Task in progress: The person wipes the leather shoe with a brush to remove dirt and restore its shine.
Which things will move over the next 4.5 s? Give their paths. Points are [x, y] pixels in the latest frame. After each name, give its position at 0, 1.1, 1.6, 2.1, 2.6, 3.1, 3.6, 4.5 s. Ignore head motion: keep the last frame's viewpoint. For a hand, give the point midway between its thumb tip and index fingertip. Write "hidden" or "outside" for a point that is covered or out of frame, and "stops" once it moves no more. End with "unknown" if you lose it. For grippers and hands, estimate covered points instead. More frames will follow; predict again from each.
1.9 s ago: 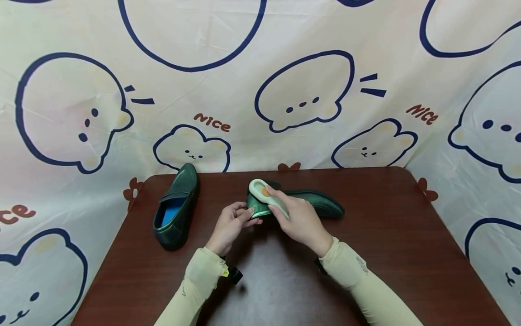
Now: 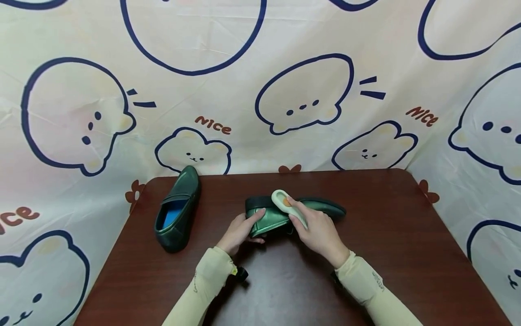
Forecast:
green leather loafer: [287, 216] [286, 198] [284, 202] stops
pale green shoe brush: [287, 205] [278, 200] [299, 191] [269, 201] [293, 193] [272, 209] [284, 204] [314, 189]
left hand: [260, 214] [255, 202] [254, 203] [253, 204] [253, 206] [252, 209] stops
right hand: [283, 208] [273, 203] [293, 195] [264, 203] [289, 195] [268, 212] [278, 210] [310, 192]

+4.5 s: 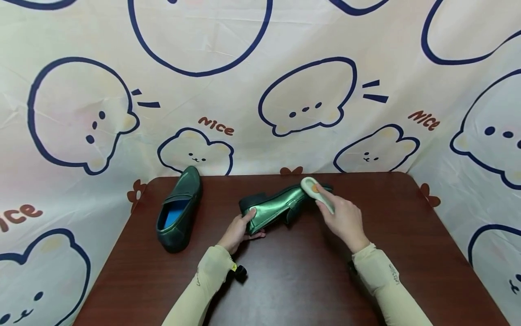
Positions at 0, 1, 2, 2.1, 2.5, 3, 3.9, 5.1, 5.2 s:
pale green shoe brush: [316, 191] [278, 200] [310, 191] [317, 190] [319, 188] [281, 201] [320, 191] [308, 188] [311, 187]
right hand: [312, 194] [274, 203] [306, 194] [313, 193] [315, 192] [278, 204] [316, 196] [304, 191] [308, 190]

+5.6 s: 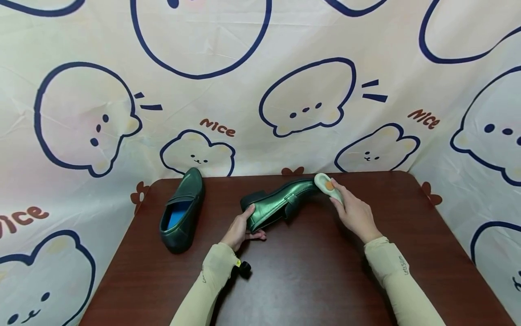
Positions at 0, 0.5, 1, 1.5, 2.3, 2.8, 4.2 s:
pale green shoe brush: [329, 187] [342, 185] [309, 190] [328, 189] [322, 192] [315, 190] [326, 192]
right hand: [326, 189] [338, 187] [307, 192] [326, 191] [320, 194] [314, 193] [326, 193]

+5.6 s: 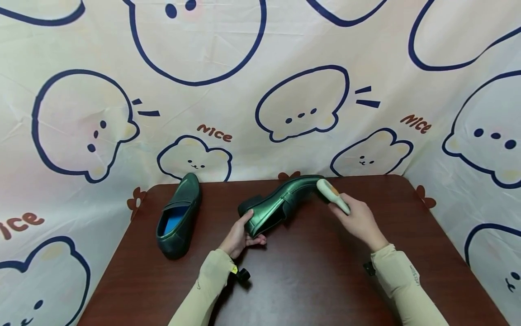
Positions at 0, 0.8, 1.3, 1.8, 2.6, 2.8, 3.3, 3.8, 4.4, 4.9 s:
green leather loafer: [282, 201] [283, 202] [321, 206] [342, 208] [343, 210] [343, 210] [338, 212] [338, 207] stops
pale green shoe brush: [332, 194] [286, 195] [312, 184] [334, 187] [332, 192] [331, 192] [327, 193] [322, 183] [262, 186] [235, 207]
left hand: [253, 216] [267, 222] [287, 234] [308, 246] [340, 254] [344, 255] [329, 252] [282, 225] [177, 218] [173, 230]
right hand: [327, 206] [294, 205] [326, 195] [351, 196] [349, 198] [347, 198] [341, 203] [323, 196] [261, 196] [236, 217]

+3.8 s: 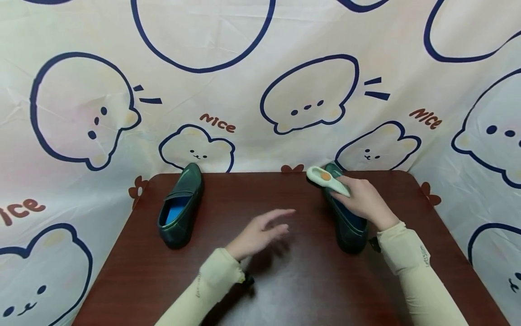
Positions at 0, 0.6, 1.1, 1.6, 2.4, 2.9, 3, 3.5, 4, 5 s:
green leather loafer: [182, 206] [183, 203] [182, 204] [192, 205] [267, 212] [270, 214] [270, 212] [276, 206] stops
pale green shoe brush: [326, 178] [265, 179] [237, 200] [258, 191] [298, 185] [304, 184] [304, 184] [283, 195] [271, 209] [268, 215]
left hand: [285, 220] [179, 210] [175, 221] [178, 220] [231, 216] [237, 207] [237, 206] [245, 206] [241, 217] [241, 212]
right hand: [328, 191] [264, 190] [239, 210] [257, 201] [296, 195] [302, 195] [302, 194] [283, 205] [274, 218] [272, 222]

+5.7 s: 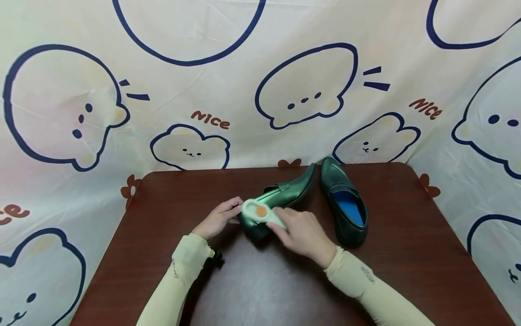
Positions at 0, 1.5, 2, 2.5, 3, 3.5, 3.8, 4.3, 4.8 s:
pale green shoe brush: [262, 213] [243, 221] [256, 210] [280, 198] [249, 222] [282, 196] [258, 215] [257, 212] [275, 203]
left hand: [240, 209] [244, 223] stops
right hand: [267, 220] [250, 228] [260, 217] [280, 207] [254, 228] [284, 203] [262, 219] [261, 217] [275, 210]

